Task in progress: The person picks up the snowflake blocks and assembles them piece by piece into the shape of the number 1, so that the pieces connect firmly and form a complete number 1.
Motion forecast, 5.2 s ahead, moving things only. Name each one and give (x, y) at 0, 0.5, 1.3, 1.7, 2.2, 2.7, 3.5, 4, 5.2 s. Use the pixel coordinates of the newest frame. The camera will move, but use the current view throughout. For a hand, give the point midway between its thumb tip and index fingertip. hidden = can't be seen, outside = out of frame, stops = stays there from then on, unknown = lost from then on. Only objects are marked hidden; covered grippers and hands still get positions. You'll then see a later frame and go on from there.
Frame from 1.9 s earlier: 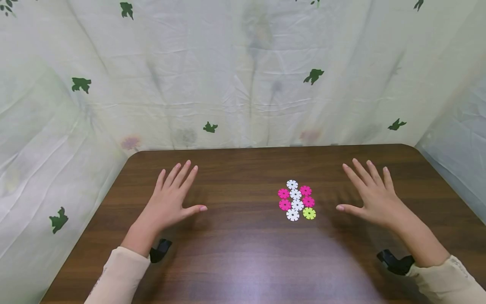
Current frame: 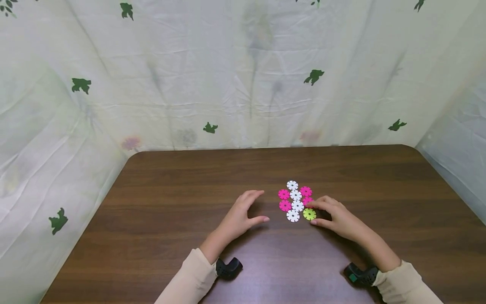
yellow-green snowflake block: (310, 215) (310, 215) (311, 215) (311, 215) (311, 205) (301, 187) (286, 183) stops
pink snowflake block: (285, 206) (285, 206) (285, 205) (282, 204) (275, 194) (270, 187) stops
left hand: (259, 205) (267, 207) (280, 205) (276, 203) (268, 194) (264, 188) stops
right hand: (301, 213) (302, 214) (303, 215) (302, 213) (304, 203) (295, 188) (281, 183) (280, 185) (278, 186)

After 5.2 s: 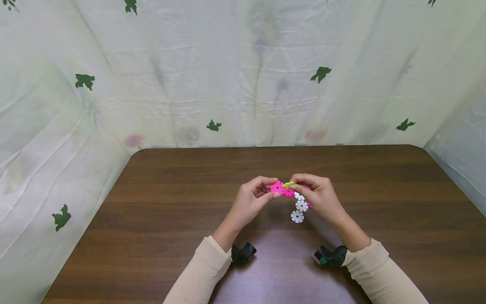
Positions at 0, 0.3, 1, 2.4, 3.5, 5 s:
yellow-green snowflake block: (289, 184) (288, 183) (288, 184) (277, 186) stops
pink snowflake block: (277, 187) (277, 186) (276, 184) (266, 187) stops
pink snowflake block: (310, 205) (310, 205) (310, 205) (310, 205) (313, 203) (308, 188)
right hand: (283, 186) (283, 186) (284, 183) (292, 182) (305, 202) (303, 188)

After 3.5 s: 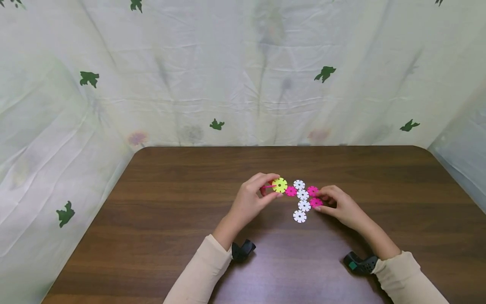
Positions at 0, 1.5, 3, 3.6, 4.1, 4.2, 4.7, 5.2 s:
pink snowflake block: (316, 203) (312, 188) (292, 183) (290, 186) (289, 185) (289, 184) (290, 185) (286, 188)
right hand: (308, 201) (306, 188) (286, 186) (284, 187) stops

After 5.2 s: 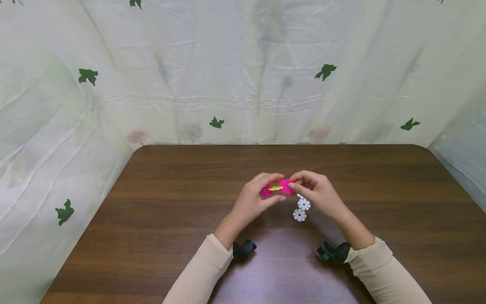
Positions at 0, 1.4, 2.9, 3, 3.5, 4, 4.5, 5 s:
pink snowflake block: hidden (312, 189) (302, 177) (300, 177) (293, 181) (291, 185) stops
right hand: (282, 186) (306, 185) (296, 177) (294, 178) (288, 183) stops

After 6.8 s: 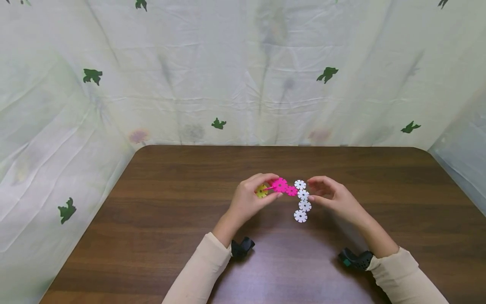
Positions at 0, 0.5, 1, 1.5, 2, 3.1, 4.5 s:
white snowflake block: (305, 205) (305, 205) (306, 208) (310, 204) (306, 192) (294, 182) (292, 186)
right hand: (302, 190) (298, 202) (297, 207) (301, 201) (300, 191) (290, 184) (288, 185)

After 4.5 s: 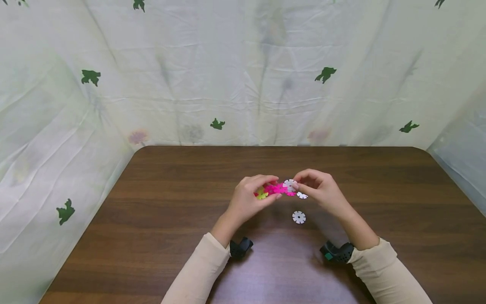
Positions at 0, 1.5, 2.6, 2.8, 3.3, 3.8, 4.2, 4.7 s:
pink snowflake block: (269, 190) (259, 191) (259, 191) (259, 191) (260, 191) (262, 194) stops
pink snowflake block: (279, 188) (268, 188) (268, 187) (267, 188) (267, 189) (271, 191) stops
white snowflake block: (290, 186) (276, 184) (276, 183) (276, 184) (276, 185) (280, 187) stops
white snowflake block: (302, 195) (302, 195) (302, 192) (304, 189) (301, 182) (296, 183) (293, 186) (291, 187)
right hand: (286, 186) (294, 182) (296, 191) (296, 188) (296, 183) (291, 184) (289, 187) (288, 188)

